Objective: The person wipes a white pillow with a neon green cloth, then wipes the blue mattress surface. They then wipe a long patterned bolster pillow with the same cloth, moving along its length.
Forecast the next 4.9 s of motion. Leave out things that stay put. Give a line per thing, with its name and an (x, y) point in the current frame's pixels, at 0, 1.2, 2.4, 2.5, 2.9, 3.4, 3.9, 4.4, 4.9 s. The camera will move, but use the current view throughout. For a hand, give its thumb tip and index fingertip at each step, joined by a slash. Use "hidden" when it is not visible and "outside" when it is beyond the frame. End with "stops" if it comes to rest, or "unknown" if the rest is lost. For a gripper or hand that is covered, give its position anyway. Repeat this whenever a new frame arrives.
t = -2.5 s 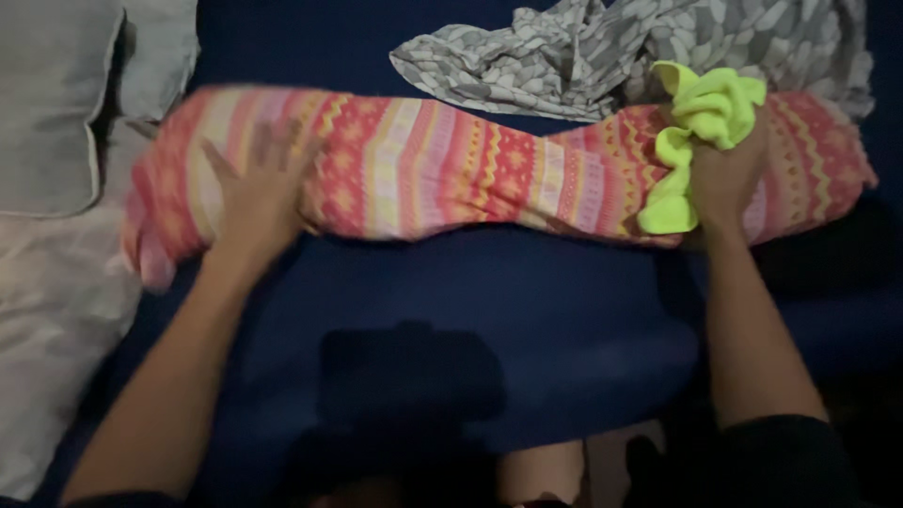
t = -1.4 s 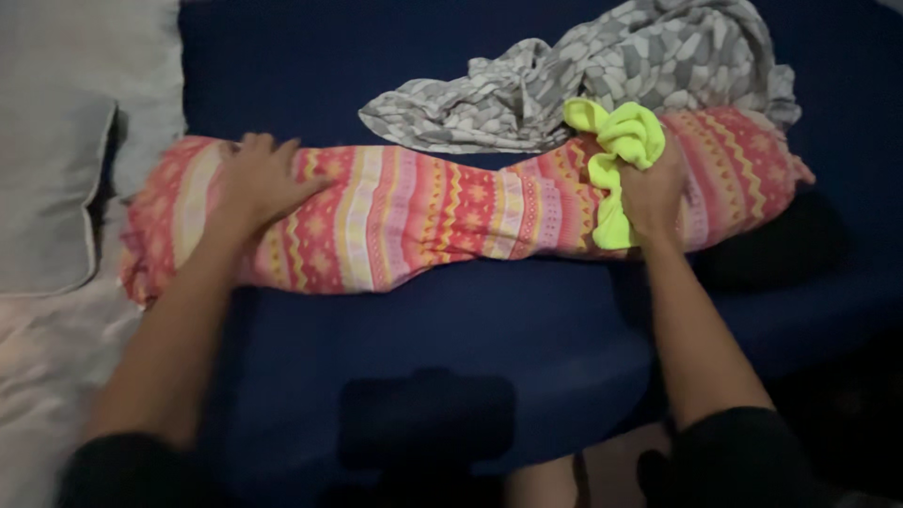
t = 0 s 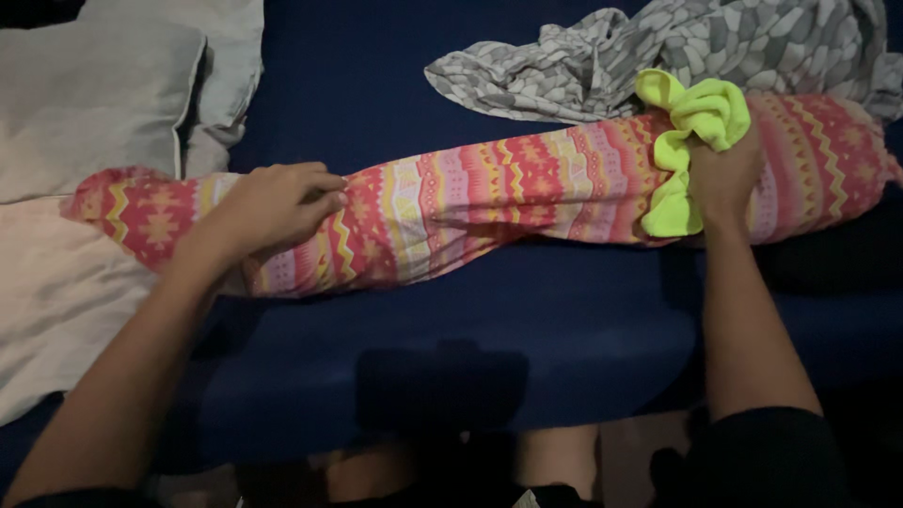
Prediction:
pink patterned bolster pillow: (497, 190) (491, 192) (485, 191) (487, 188) (475, 192) (489, 193) (443, 193) (375, 209) (381, 210)
neon green cloth: (691, 133) (687, 134) (689, 142) (691, 140) (714, 133) (692, 137) (635, 146) (536, 167) (654, 144)
left hand: (344, 205)/(343, 189) (332, 146)/(327, 157) (264, 159)/(250, 143) (260, 156)/(250, 145) (229, 162)/(187, 141) (234, 162)/(170, 138) (129, 148)/(87, 114) (327, 139)/(313, 116) (530, 245)/(541, 153)
right hand: (692, 131)/(712, 103) (688, 135)/(704, 105) (693, 138)/(699, 112) (698, 139)/(699, 114) (715, 134)/(724, 111) (678, 142)/(727, 115) (639, 160)/(658, 115) (550, 167)/(552, 119) (640, 146)/(674, 101)

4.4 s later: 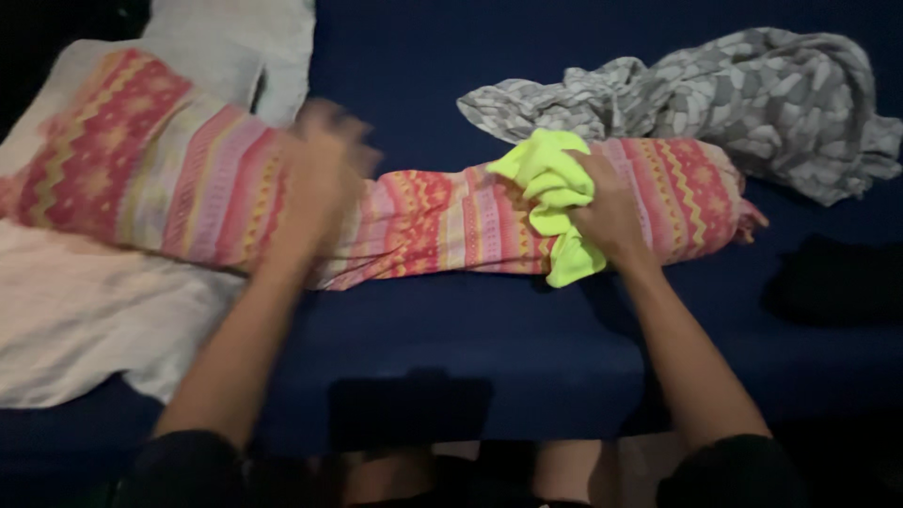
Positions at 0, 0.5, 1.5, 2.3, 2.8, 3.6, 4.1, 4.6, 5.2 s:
pink patterned bolster pillow: (402, 223) (407, 225) (396, 222) (366, 222) (403, 220) (403, 228) (388, 221) (380, 212) (389, 220)
neon green cloth: (553, 189) (667, 175) (528, 179) (491, 110) stops
left hand: (366, 156)/(355, 136) (545, 269)/(560, 183) (502, 221)/(501, 183) (471, 89)/(473, 51) (655, 152)/(646, 126) (638, 121)/(631, 116) (688, 108)/(681, 110) (639, 109)/(631, 107) (655, 189)/(627, 107)
right hand: (568, 195)/(571, 151) (655, 181)/(687, 142) (535, 221)/(529, 160) (677, 157)/(687, 161) (687, 148)/(681, 144) (691, 144)/(667, 146) (631, 171)/(623, 170) (635, 203)/(632, 214) (692, 148)/(681, 145)

